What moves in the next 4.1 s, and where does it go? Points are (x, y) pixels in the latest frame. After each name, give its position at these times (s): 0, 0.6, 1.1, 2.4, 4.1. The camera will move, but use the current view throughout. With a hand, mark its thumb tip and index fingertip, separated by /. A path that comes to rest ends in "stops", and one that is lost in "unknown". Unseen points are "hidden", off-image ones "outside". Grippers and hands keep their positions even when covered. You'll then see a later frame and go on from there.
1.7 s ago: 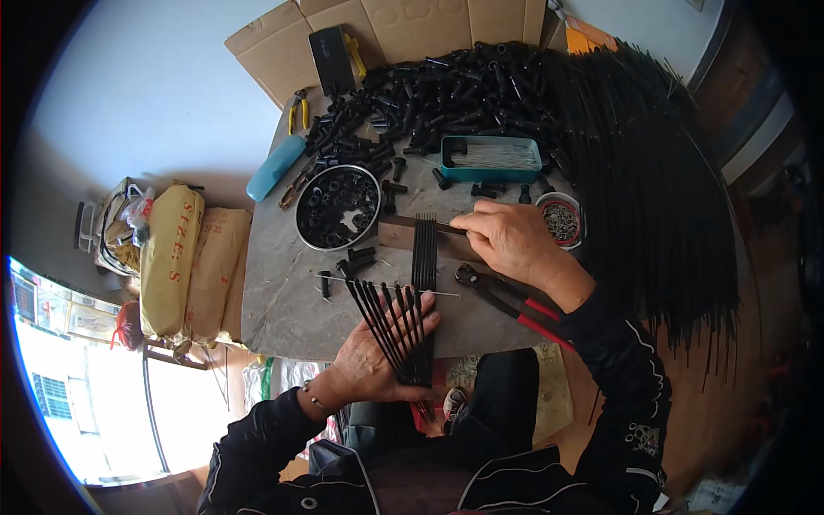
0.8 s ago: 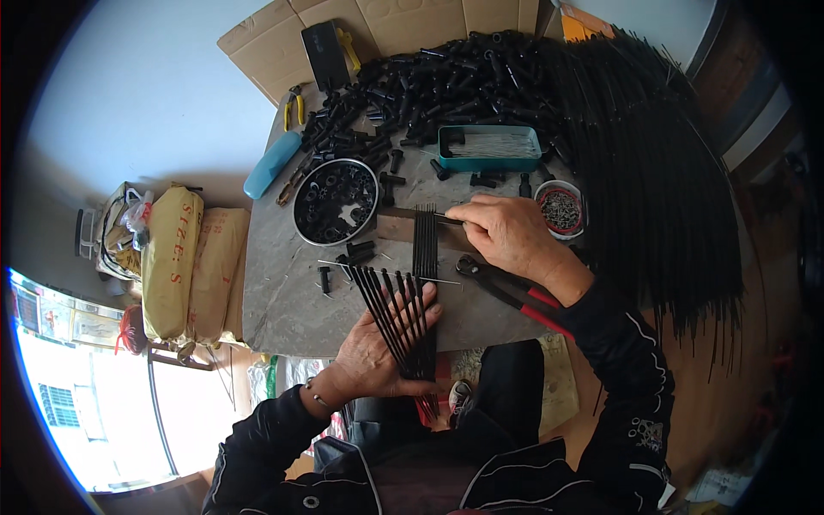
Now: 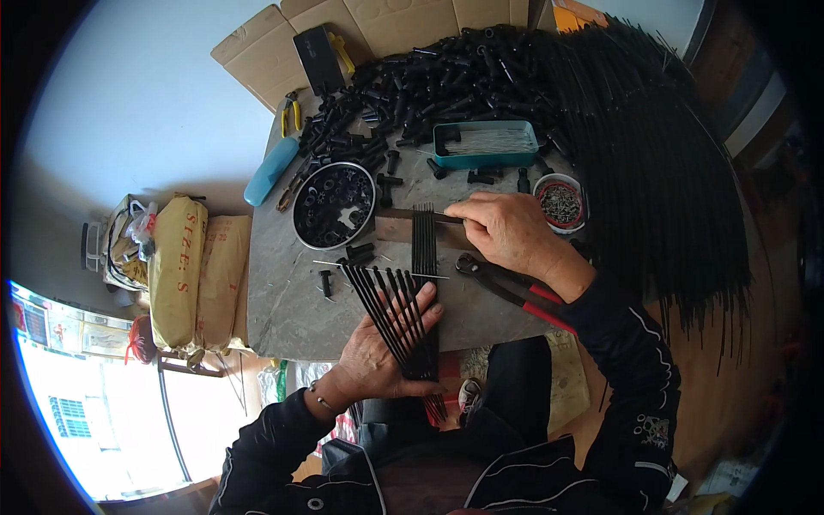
bundle of black umbrella ribs: (415, 319) (414, 319) (413, 319) hidden (443, 309)
right hand: (472, 220)/(454, 212) (472, 220)/(457, 212) (471, 215)/(453, 208) (455, 212)/(451, 213) (448, 202)/(451, 195)

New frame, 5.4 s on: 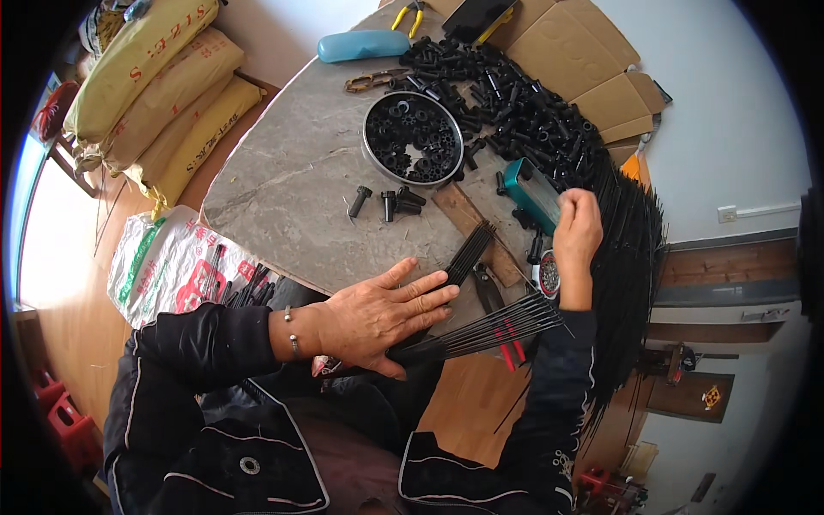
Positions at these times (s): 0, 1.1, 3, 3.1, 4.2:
bundle of black umbrella ribs: (451, 322) hidden (444, 332) (444, 333) (377, 326)
right hand: (566, 198)/(567, 198) (505, 231)/(503, 231) (504, 225)/(504, 215) (508, 223)/(508, 214) (379, 417)/(358, 392)

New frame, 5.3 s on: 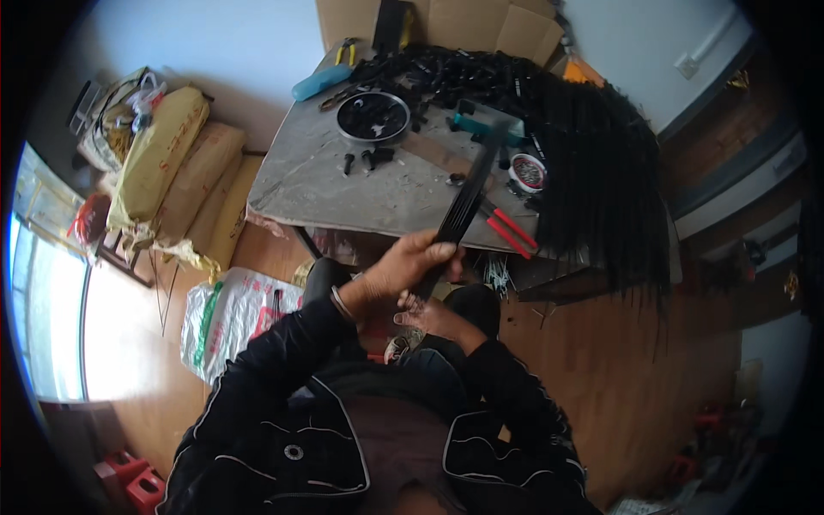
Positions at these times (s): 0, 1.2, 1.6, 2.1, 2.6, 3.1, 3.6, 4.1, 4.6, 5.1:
bundle of black umbrella ribs: (458, 216) (415, 337) (424, 340) (422, 338) (421, 340) (418, 333) (437, 314) (441, 311) (431, 325) (398, 332)
black plastic umbrella top cap: hidden hidden hidden hidden hidden hidden hidden (438, 96) (453, 121) (366, 270)
thin metal wire: hidden hidden (458, 288) (452, 288) (452, 293) hidden hidden hidden hidden (426, 282)
left hand: (451, 251)/(459, 256) (436, 298)/(449, 286) (443, 303)/(453, 275) (440, 299)/(452, 275) (437, 297)/(453, 286) (435, 270)/(443, 249) (431, 83)/(444, 79) (428, 100)/(423, 93) (445, 132)/(443, 122) (384, 277)/(398, 271)
right hand: (394, 320)/(393, 306) (525, 300)/(514, 253) (472, 283)/(472, 275) (464, 291)/(467, 290) (469, 295)/(467, 281) (422, 308)/(410, 293) (439, 300)/(427, 290) (440, 293)/(430, 285) (433, 300)/(420, 288) (404, 296)/(394, 292)

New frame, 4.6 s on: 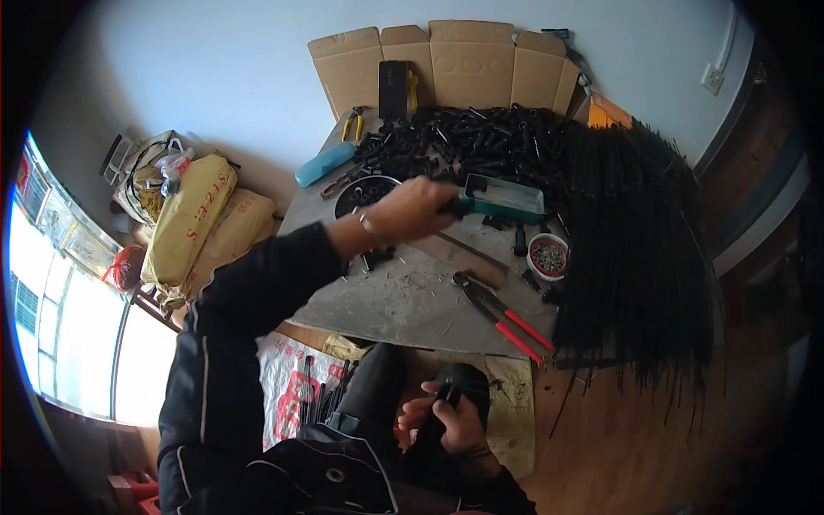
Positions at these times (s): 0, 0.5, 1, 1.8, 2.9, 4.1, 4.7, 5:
bundle of black umbrella ribs: (431, 427) (391, 439) (391, 445) (394, 446) (393, 445) (391, 438) (386, 445) (386, 449)
black plastic umbrella top cap: (456, 206) (361, 377) (368, 356) (375, 352) (373, 349) (372, 370) (360, 374) (357, 386)
thin metal wire: hidden (421, 393) (417, 394) (421, 394) (417, 390) (422, 387) (402, 389) (408, 389)
left hand: (447, 221)/(445, 208) (378, 386)/(394, 379) (386, 366)/(396, 357) (397, 365)/(404, 356) (396, 364)/(403, 355) (390, 385)/(394, 371) (379, 391)/(386, 378) (373, 400)/(380, 390)
right hand: (434, 404)/(423, 390) (397, 406)/(389, 400) (398, 409)/(393, 398) (400, 411)/(397, 407) (399, 411)/(395, 403) (390, 406)/(392, 396) (385, 407)/(386, 409) (384, 413)/(388, 417)

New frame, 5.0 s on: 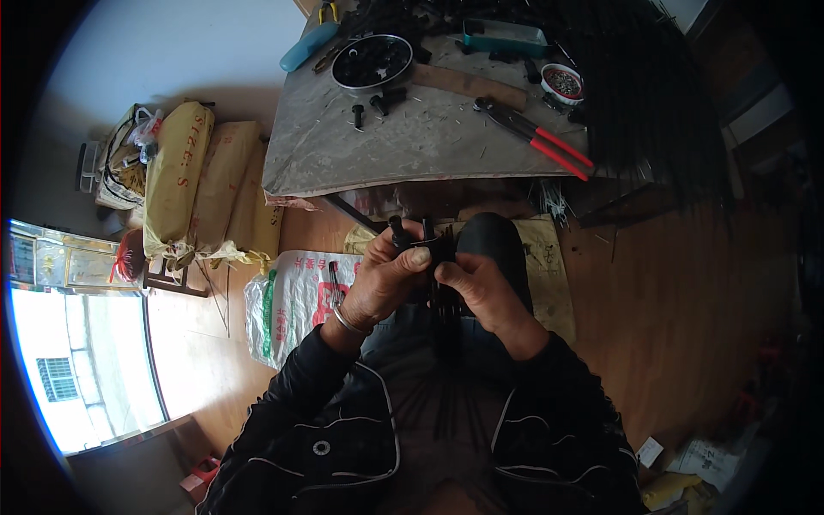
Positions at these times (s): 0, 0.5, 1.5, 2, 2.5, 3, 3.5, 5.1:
black plastic umbrella top cap: (399, 234) (362, 198) (433, 195) (428, 200) (425, 200) (421, 197) (424, 204) (427, 207)
left hand: (421, 246)/(424, 234) (380, 192)/(409, 201) (431, 192)/(453, 183) (426, 200)/(449, 189) (420, 191)/(443, 186) (418, 195)/(437, 185) (422, 200)/(443, 193) (425, 206)/(446, 203)
right hand: (433, 266)/(436, 276) (425, 258)/(433, 226) (437, 252)/(437, 250) (431, 255)/(433, 255) (430, 253)/(433, 248) (427, 260)/(429, 256) (428, 258)/(429, 254) (428, 261)/(423, 237)

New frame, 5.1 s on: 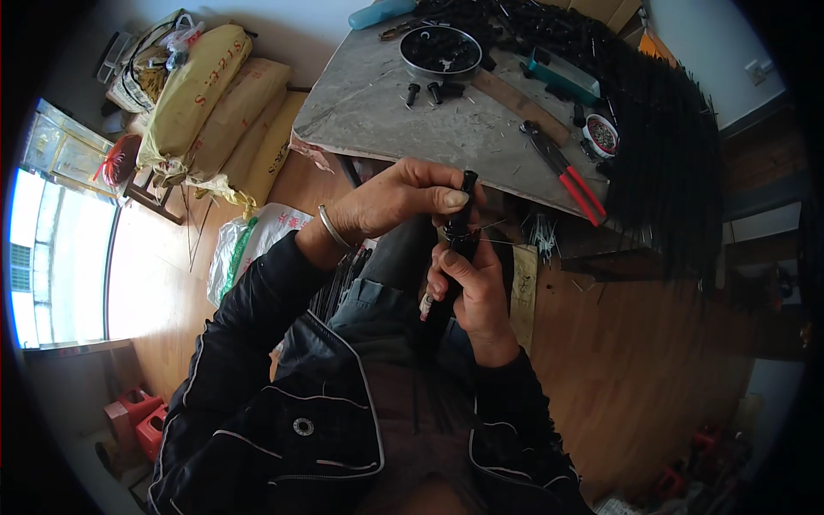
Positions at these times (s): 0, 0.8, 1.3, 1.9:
left hand: (465, 199)/(481, 203) (456, 238)/(462, 213) (451, 241)/(456, 215) (454, 250)/(469, 236)
right hand: (447, 251)/(445, 227) (446, 247)/(451, 221) (445, 256)/(446, 248) (465, 262)/(442, 243)

